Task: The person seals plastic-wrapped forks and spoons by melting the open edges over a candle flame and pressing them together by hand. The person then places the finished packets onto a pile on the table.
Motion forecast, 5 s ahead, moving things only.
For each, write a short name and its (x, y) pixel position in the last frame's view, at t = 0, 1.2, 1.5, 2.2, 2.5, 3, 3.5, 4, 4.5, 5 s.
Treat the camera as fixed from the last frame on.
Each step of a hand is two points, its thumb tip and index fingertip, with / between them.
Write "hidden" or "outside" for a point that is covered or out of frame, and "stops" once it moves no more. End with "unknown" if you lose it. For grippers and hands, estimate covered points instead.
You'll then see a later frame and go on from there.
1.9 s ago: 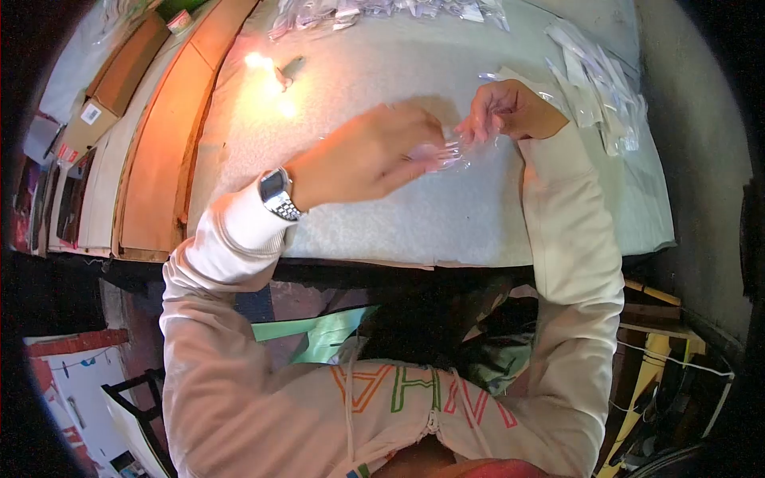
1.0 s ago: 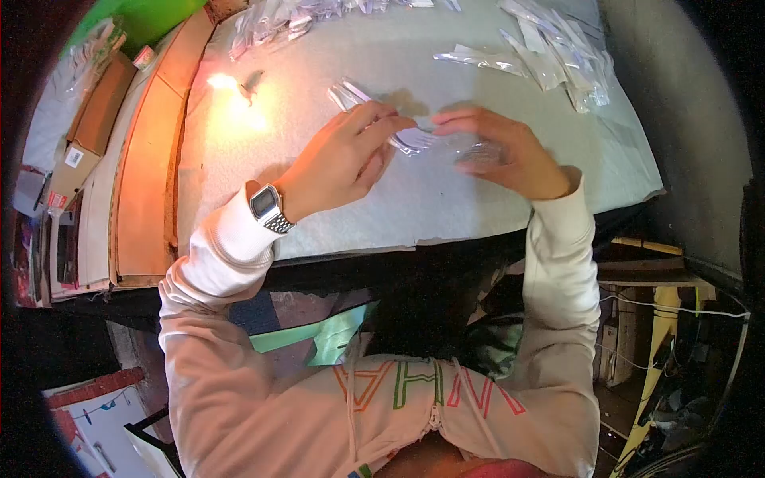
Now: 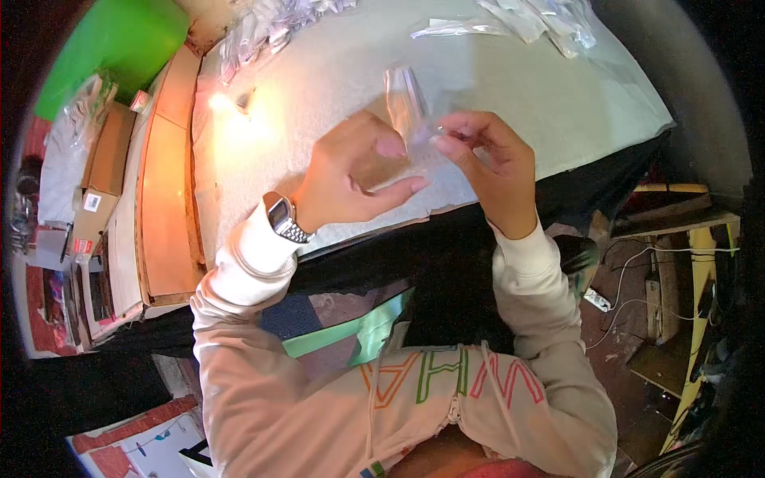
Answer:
clear plastic packet with white fork, spoon and napkin: (411, 116) (418, 127) (421, 125) (426, 130) stops
left hand: (409, 172)/(399, 151) (412, 171)/(410, 165) (418, 165)/(425, 142) (418, 173)/(419, 163) (413, 172)/(420, 163) (389, 175)/(420, 177) (382, 177)/(419, 181) (391, 173)/(417, 185) (414, 170)/(418, 150) (421, 173)/(416, 162)
right hand: (438, 151)/(444, 128) (457, 167)/(458, 160) (449, 176)/(453, 165) (440, 178)/(447, 167) (439, 176)/(445, 169) (434, 179)/(445, 169) (432, 175)/(445, 167) (433, 169)/(442, 163) (446, 159)/(449, 158) (457, 156)/(455, 157)

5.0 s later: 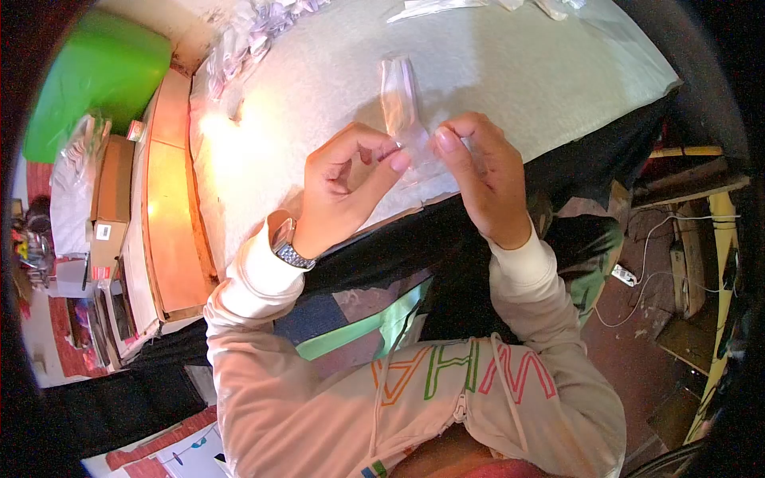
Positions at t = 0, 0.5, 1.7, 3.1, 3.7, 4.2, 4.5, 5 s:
clear plastic packet with white fork, spoon and napkin: (404, 117) (406, 114) (408, 116) (403, 116) (409, 111) (409, 112) (409, 118) (412, 132)
left hand: (404, 163)/(397, 152) (395, 163)/(396, 157) (404, 166)/(406, 160) (400, 155)/(378, 122) (386, 162)/(397, 143) (379, 175)/(399, 145) (381, 178)/(400, 148) (394, 182)/(395, 94)
right hand: (439, 140)/(439, 141) (403, 173)/(440, 145) (431, 150)/(465, 111) (445, 143)/(455, 126) (437, 149)/(438, 141) (436, 156)/(437, 149) (440, 163)/(439, 153) (446, 159)/(438, 144)

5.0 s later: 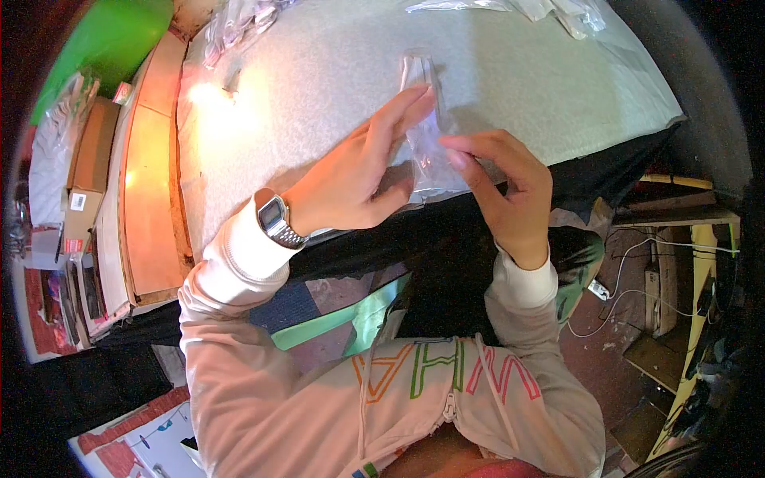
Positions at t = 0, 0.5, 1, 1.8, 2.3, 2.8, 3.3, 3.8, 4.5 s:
clear plastic packet with white fork, spoon and napkin: (426, 125) (424, 136) (427, 131) (432, 141) (427, 125) (427, 128) (427, 131) (426, 129) (430, 125)
left hand: (396, 175)/(415, 84) (393, 164)/(438, 106) (411, 138)/(433, 113) (425, 149)/(438, 134) (432, 192)/(421, 186) (429, 187)/(418, 191) (424, 188)/(412, 196) (423, 191)/(409, 197) (415, 190)/(428, 166)
right hand: (458, 159)/(452, 143) (463, 206)/(465, 190) (467, 205)/(458, 194) (476, 213)/(476, 205) (483, 177)/(490, 165) (456, 217)/(463, 175) (452, 211)/(456, 178) (455, 204)/(453, 183) (452, 195)/(451, 175)

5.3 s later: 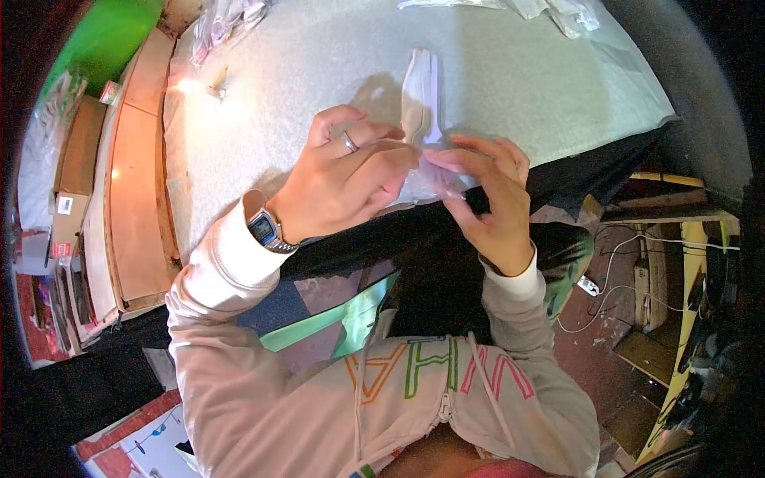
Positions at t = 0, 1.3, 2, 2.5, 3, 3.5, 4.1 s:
clear plastic packet with white fork, spoon and napkin: (424, 119) (469, 261) (404, 201) (411, 200) (414, 202) (422, 202) (427, 203)
left hand: (398, 175)/(412, 157) (337, 109)/(375, 100) (389, 153)/(400, 143) (381, 145)/(389, 150) (389, 159)/(393, 167) (393, 169)/(402, 164) (403, 179)/(405, 178)
right hand: (445, 188)/(439, 156) (516, 212)/(561, 118) (440, 181)/(439, 133) (449, 192)/(446, 163) (445, 195)/(441, 165) (446, 194)/(443, 171) (456, 188)/(453, 174)

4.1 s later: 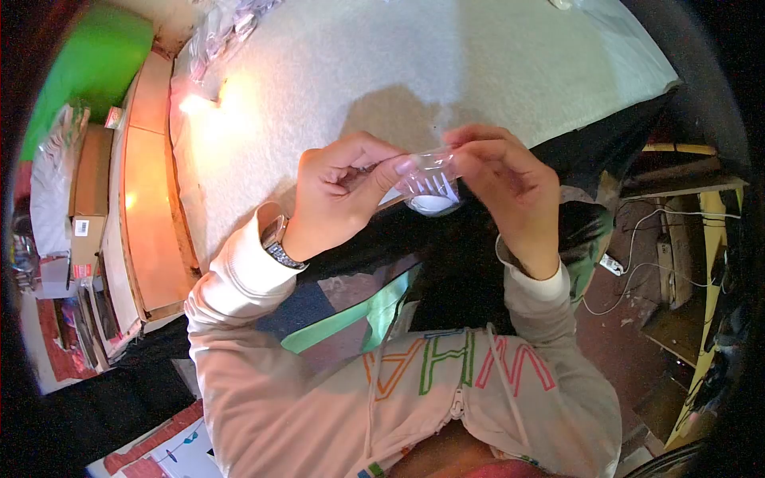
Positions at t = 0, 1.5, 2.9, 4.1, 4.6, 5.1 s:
clear plastic packet with white fork, spoon and napkin: (430, 189) (426, 206) (428, 203) (426, 205) (440, 196) (429, 202)
left hand: (403, 167)/(405, 166) (408, 192)/(414, 186) (410, 186)/(416, 177) (401, 193)/(409, 187) (400, 184)/(406, 178) (410, 189)/(413, 179)
right hand: (458, 170)/(454, 157) (438, 181)/(440, 146) (446, 184)/(448, 173) (467, 175)/(468, 156) (466, 173)/(466, 162) (445, 186)/(447, 174)

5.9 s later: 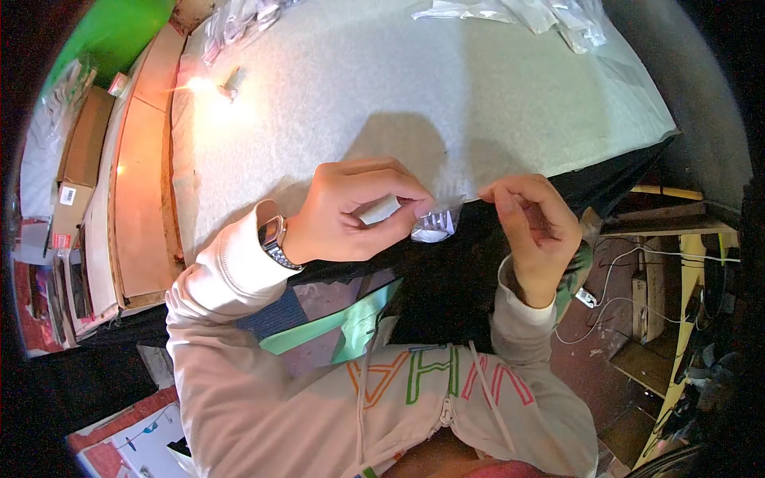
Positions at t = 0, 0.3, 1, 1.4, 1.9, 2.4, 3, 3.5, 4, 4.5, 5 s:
clear plastic packet with white fork, spoon and napkin: (435, 223) (434, 227) (442, 224) (440, 223) (442, 220) (442, 221) (421, 205) (393, 211) (405, 183) (291, 64) (261, 32)
left hand: (412, 209)/(424, 202) (417, 214)/(428, 207) (425, 218)/(434, 204) (421, 209)/(430, 203) (414, 202)/(426, 198) (421, 209)/(430, 195) (402, 174)/(408, 165) (363, 127)/(382, 123) (347, 91)/(374, 94) (202, 40)/(214, 39) (111, 93)/(131, 74)
right hand: (484, 204)/(493, 184) (449, 214)/(454, 198) (461, 212)/(466, 202) (466, 207)/(471, 195) (468, 210)/(475, 194) (465, 212)/(470, 201) (436, 233)/(451, 174) (409, 265)/(405, 226) (460, 228)/(449, 202) (337, 68)/(346, 79) (285, 28)/(297, 45)

